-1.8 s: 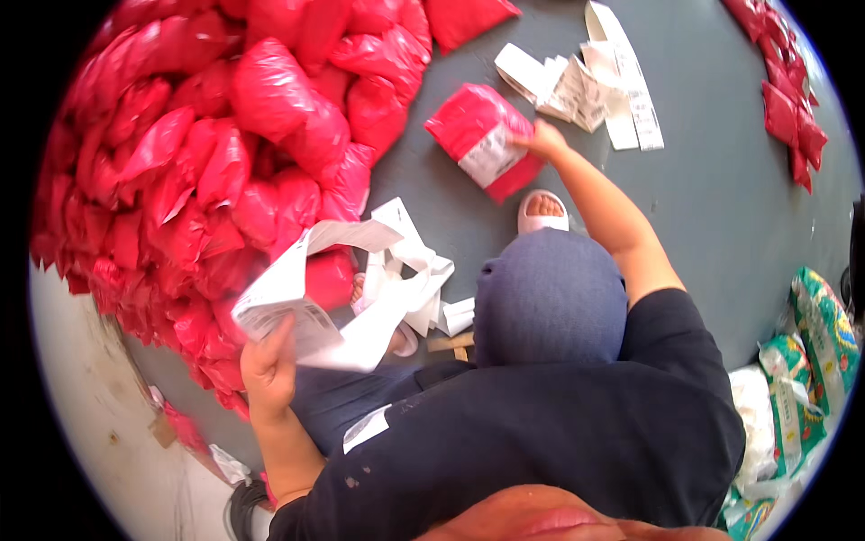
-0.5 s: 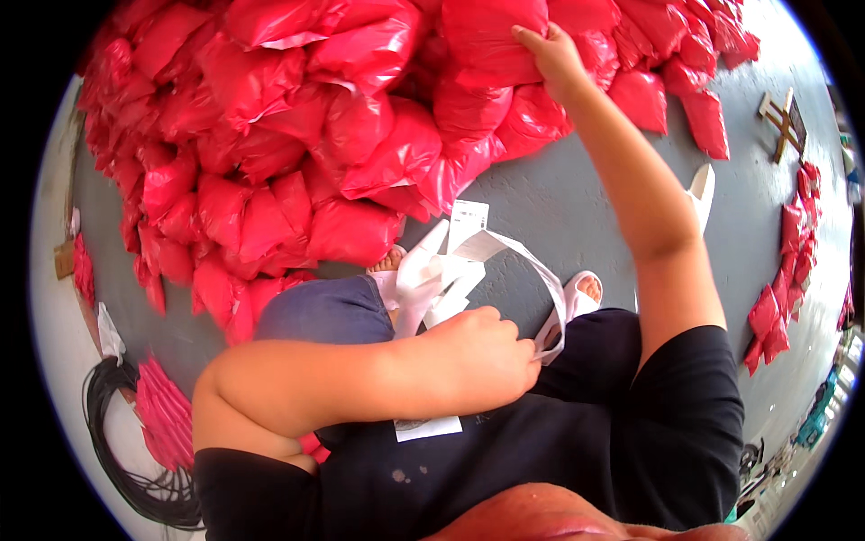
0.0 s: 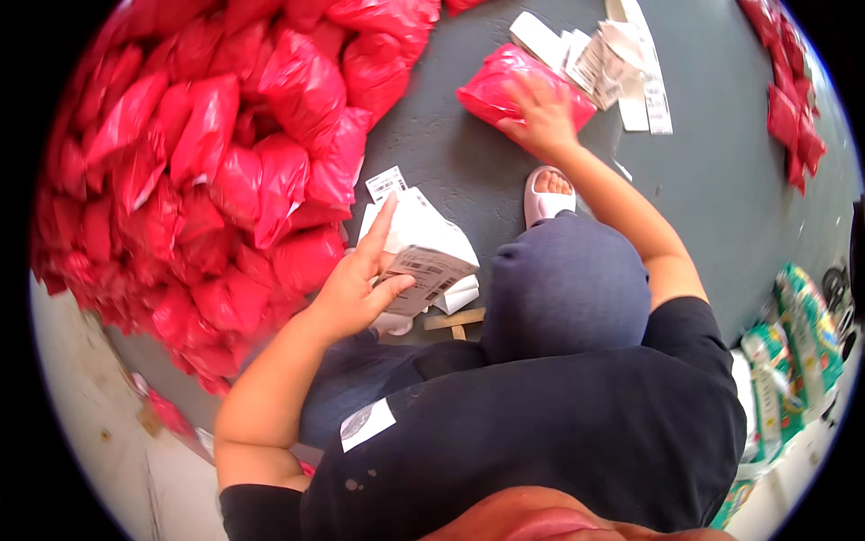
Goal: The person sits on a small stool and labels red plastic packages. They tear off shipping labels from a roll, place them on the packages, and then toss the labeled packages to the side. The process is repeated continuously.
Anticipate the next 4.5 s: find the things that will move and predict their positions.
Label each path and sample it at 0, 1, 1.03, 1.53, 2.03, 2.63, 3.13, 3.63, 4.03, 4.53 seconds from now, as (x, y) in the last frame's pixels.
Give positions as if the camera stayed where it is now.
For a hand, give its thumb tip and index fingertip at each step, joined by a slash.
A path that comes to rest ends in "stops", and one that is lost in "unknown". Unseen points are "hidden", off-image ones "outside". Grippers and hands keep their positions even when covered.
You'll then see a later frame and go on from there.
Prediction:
strip of white shipping labels: (426, 264) (489, 171) (488, 175) (430, 233) (367, 266) (441, 323) (385, 352) (294, 290) (335, 273) (475, 266)
red plastic package: (520, 92) (546, 94) (546, 94) (546, 94) (538, 105) (846, 186) hidden hidden hidden hidden
red plastic package: (303, 88) (303, 88) (303, 88) (303, 88) (303, 88) (303, 88) (303, 88) (312, 91) (460, 98) (650, 195)
left hand: (408, 280)/(392, 199) (468, 136)/(482, 166) (458, 146)/(473, 175) (409, 226)/(405, 246) (304, 321)/(324, 310) (402, 352)/(424, 342) (363, 369)/(403, 351) (333, 380)/(314, 366) (362, 342)/(371, 329) (460, 278)/(485, 230)
right hand: (507, 122)/(512, 84) (542, 99)/(546, 98) (541, 100)/(546, 95) (491, 128)/(504, 87) (538, 111)/(539, 115) (842, 198)/(838, 191) (611, 54)/(610, 59) (295, 75)/(323, 54) (511, 56)/(520, 50) (603, 189)/(605, 179)

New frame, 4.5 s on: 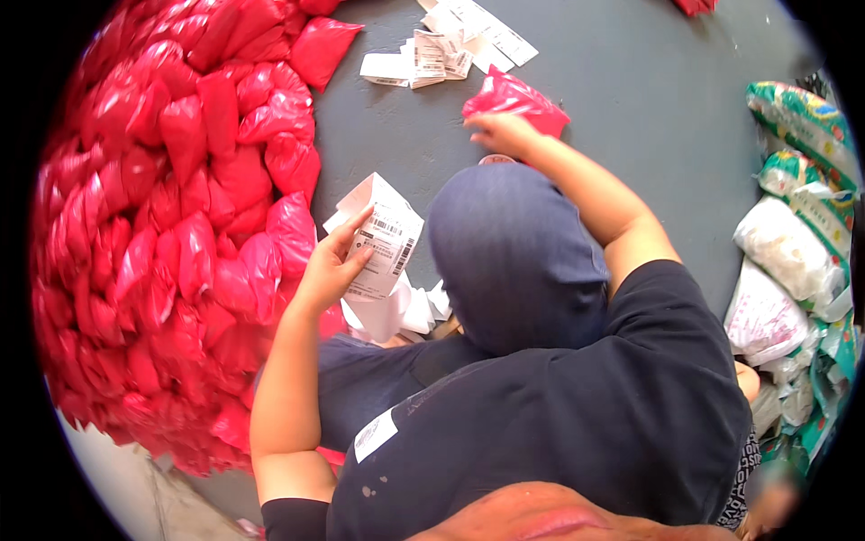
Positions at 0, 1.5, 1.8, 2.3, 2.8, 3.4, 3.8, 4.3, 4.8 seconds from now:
strip of white shipping labels: (378, 243) (489, 148) (430, 212) (343, 235) (333, 251) (320, 278) (306, 325) (356, 287) (412, 223)
red plastic package: (519, 105) (492, 113) (492, 113) (500, 114) (494, 113) hidden hidden hidden hidden
red plastic package: (291, 233) (291, 233) (291, 233) (291, 233) (291, 233) (291, 233) (287, 229) (402, 131) (496, 87)
left hand: (370, 258)/(369, 214) (468, 124)/(484, 157) (417, 197)/(435, 231) (332, 270)/(341, 284) (329, 322)/(344, 291) (358, 340)/(361, 335) (345, 373)/(345, 370) (349, 354)/(377, 327) (392, 245)/(415, 199)
right hand: (474, 131)/(472, 123) (526, 94)/(530, 93) (508, 102)/(526, 83) (520, 91)/(534, 87) (531, 90)/(533, 92) (313, 89)/(336, 98) (303, 252)/(316, 263) (428, 120)/(453, 125) (442, 109)/(446, 107)

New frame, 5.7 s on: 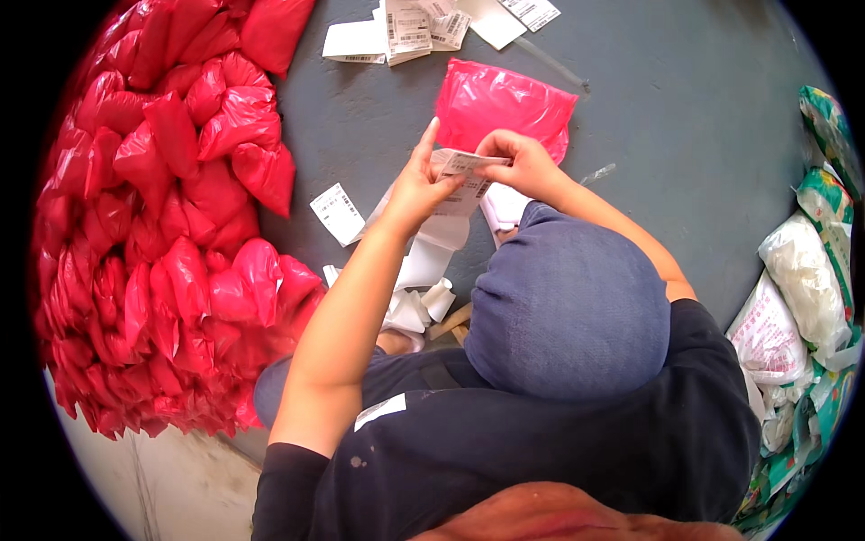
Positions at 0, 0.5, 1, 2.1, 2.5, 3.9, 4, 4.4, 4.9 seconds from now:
strip of white shipping labels: (453, 196) (486, 169) (455, 239) (356, 376) (339, 352) (342, 347) (350, 305) (425, 201) (486, 163)
red plastic package: (506, 111) (506, 111) (506, 111) outside hidden hidden hidden hidden hidden
red plastic package: (258, 277) (258, 277) (258, 277) (258, 277) (258, 277) (510, 125) (494, 118) (487, 92) (487, 92)
left hand: (463, 182)/(438, 131) (479, 132)/(493, 152) (425, 229)/(442, 257) (326, 415)/(348, 400) (372, 406)/(382, 388) (333, 356)/(320, 309) (338, 319)/(316, 259) (422, 193)/(396, 140) (483, 129)/(483, 139)
right hand: (480, 171)/(480, 155) (522, 90)/(523, 85) (489, 101)/(507, 62) outside outside (493, 56)/(507, 72) (478, 42)/(477, 59) (446, 158)/(441, 149) (502, 98)/(506, 92)

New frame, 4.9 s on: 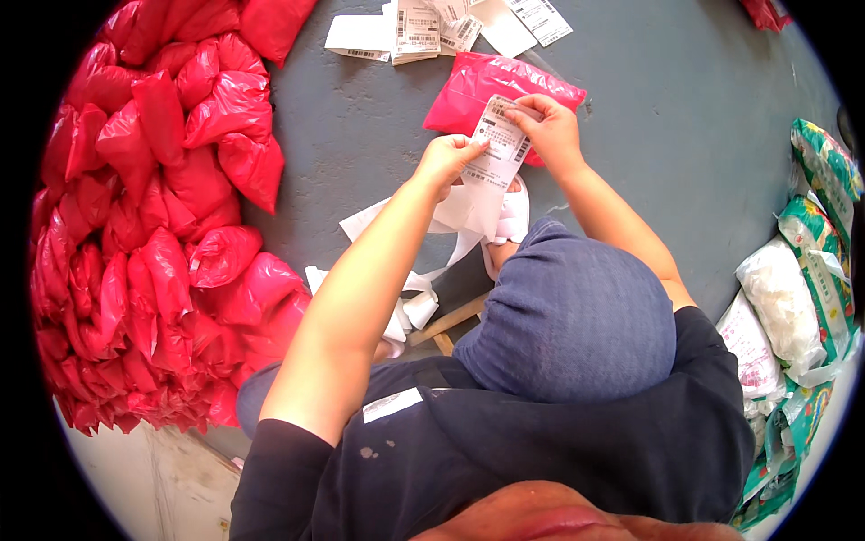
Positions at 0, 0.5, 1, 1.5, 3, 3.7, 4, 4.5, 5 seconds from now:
strip of white shipping labels: (487, 176) (476, 188) (315, 292) (336, 416) (314, 412) (403, 256) (421, 243) (454, 219) (493, 178)
red plastic package: (500, 103) (500, 103) (507, 111) (610, 87) hidden hidden hidden hidden hidden
red plastic package: (224, 256) (224, 256) (224, 256) (224, 256) (417, 161) (539, 106) (515, 113) (522, 113) (522, 113)
left hand: (487, 141)/(484, 151) (427, 200)/(440, 223) (303, 331)/(301, 312) (326, 438)/(328, 423) (319, 453)/(334, 447) (395, 265)/(408, 207) (413, 247)/(410, 178) (459, 202)/(435, 144) (496, 154)/(495, 165)
right hand: (510, 112)/(515, 107) (530, 75)/(553, 51) (562, 80)/(582, 89) (697, 3)/outside (427, 128)/(443, 129) (542, 113)/(555, 81) (501, 124)/(526, 83) (475, 173)/(467, 164) (518, 134)/(522, 129)

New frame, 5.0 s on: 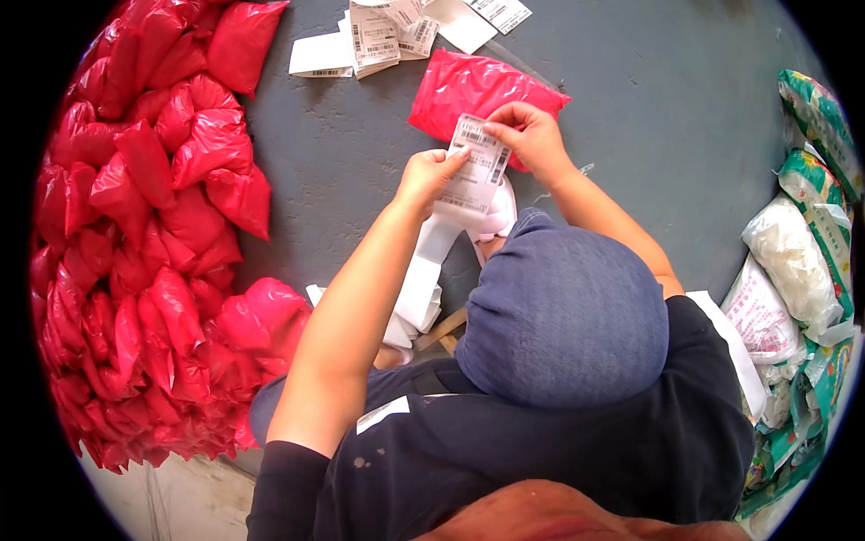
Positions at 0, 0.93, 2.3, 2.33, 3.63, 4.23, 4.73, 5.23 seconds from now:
strip of white shipping labels: (469, 176) (357, 295) (285, 419) (283, 416) (338, 333) (457, 181) (406, 186) (424, 164)
red plastic package: (239, 200) (239, 200) (239, 200) (239, 200) (467, 139) (532, 105) (531, 105) (522, 79)
left hand: (469, 151)/(470, 162) (339, 301)/(348, 311) (330, 474)/(331, 466) (328, 472)/(328, 464) (319, 345)/(329, 325) (450, 201)/(425, 124) (398, 226)/(375, 166) (422, 200)/(393, 134)
right hand: (486, 128)/(490, 122) (504, 84)/(517, 59) (258, 214)/(290, 204) (262, 217)/(292, 209) (505, 149)/(499, 158) (525, 174)/(520, 174) (500, 155)/(478, 130) (450, 143)/(447, 114)

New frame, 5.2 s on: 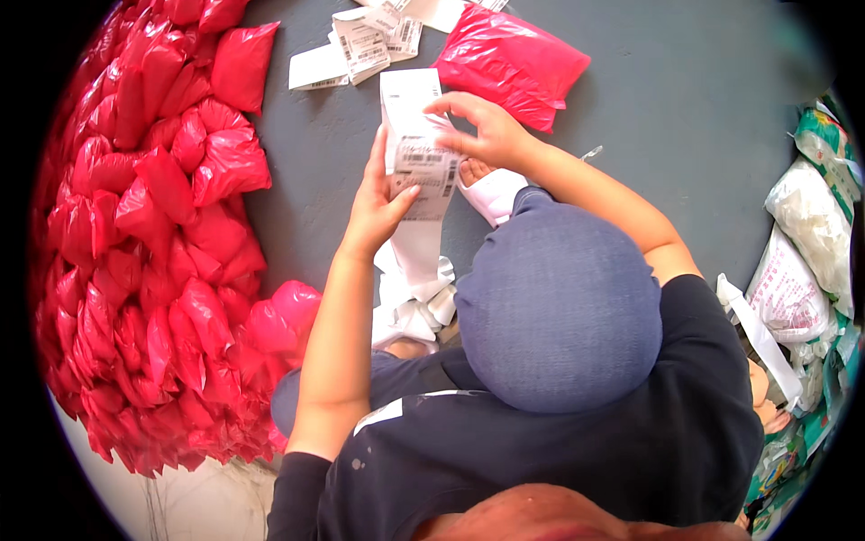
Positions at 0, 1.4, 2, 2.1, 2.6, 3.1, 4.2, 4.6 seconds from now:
strip of white shipping labels: (418, 156) (366, 248) (282, 361) (283, 379) (349, 423) (317, 418) (372, 263) (436, 177)
red plastic package: (511, 66) (511, 66) (472, 124) (494, 108) hidden hidden hidden hidden
red plastic package: (297, 306) (297, 306) (297, 306) (297, 306) (297, 306) (297, 309) (505, 53) (506, 73)
left hand: (419, 190)/(386, 131) (336, 275)/(335, 291) (307, 407)/(310, 399) (315, 413)/(315, 404) (386, 455)/(390, 448) (358, 470)/(355, 465) (357, 290)/(343, 243) (425, 183)/(400, 126)
right hand: (440, 133)/(435, 106) (472, 98)/(484, 47) (485, 83)/(487, 91) outside/(510, 13) outside (319, 291)/(329, 278) (549, 60)/(551, 72) (548, 122)/(559, 105)

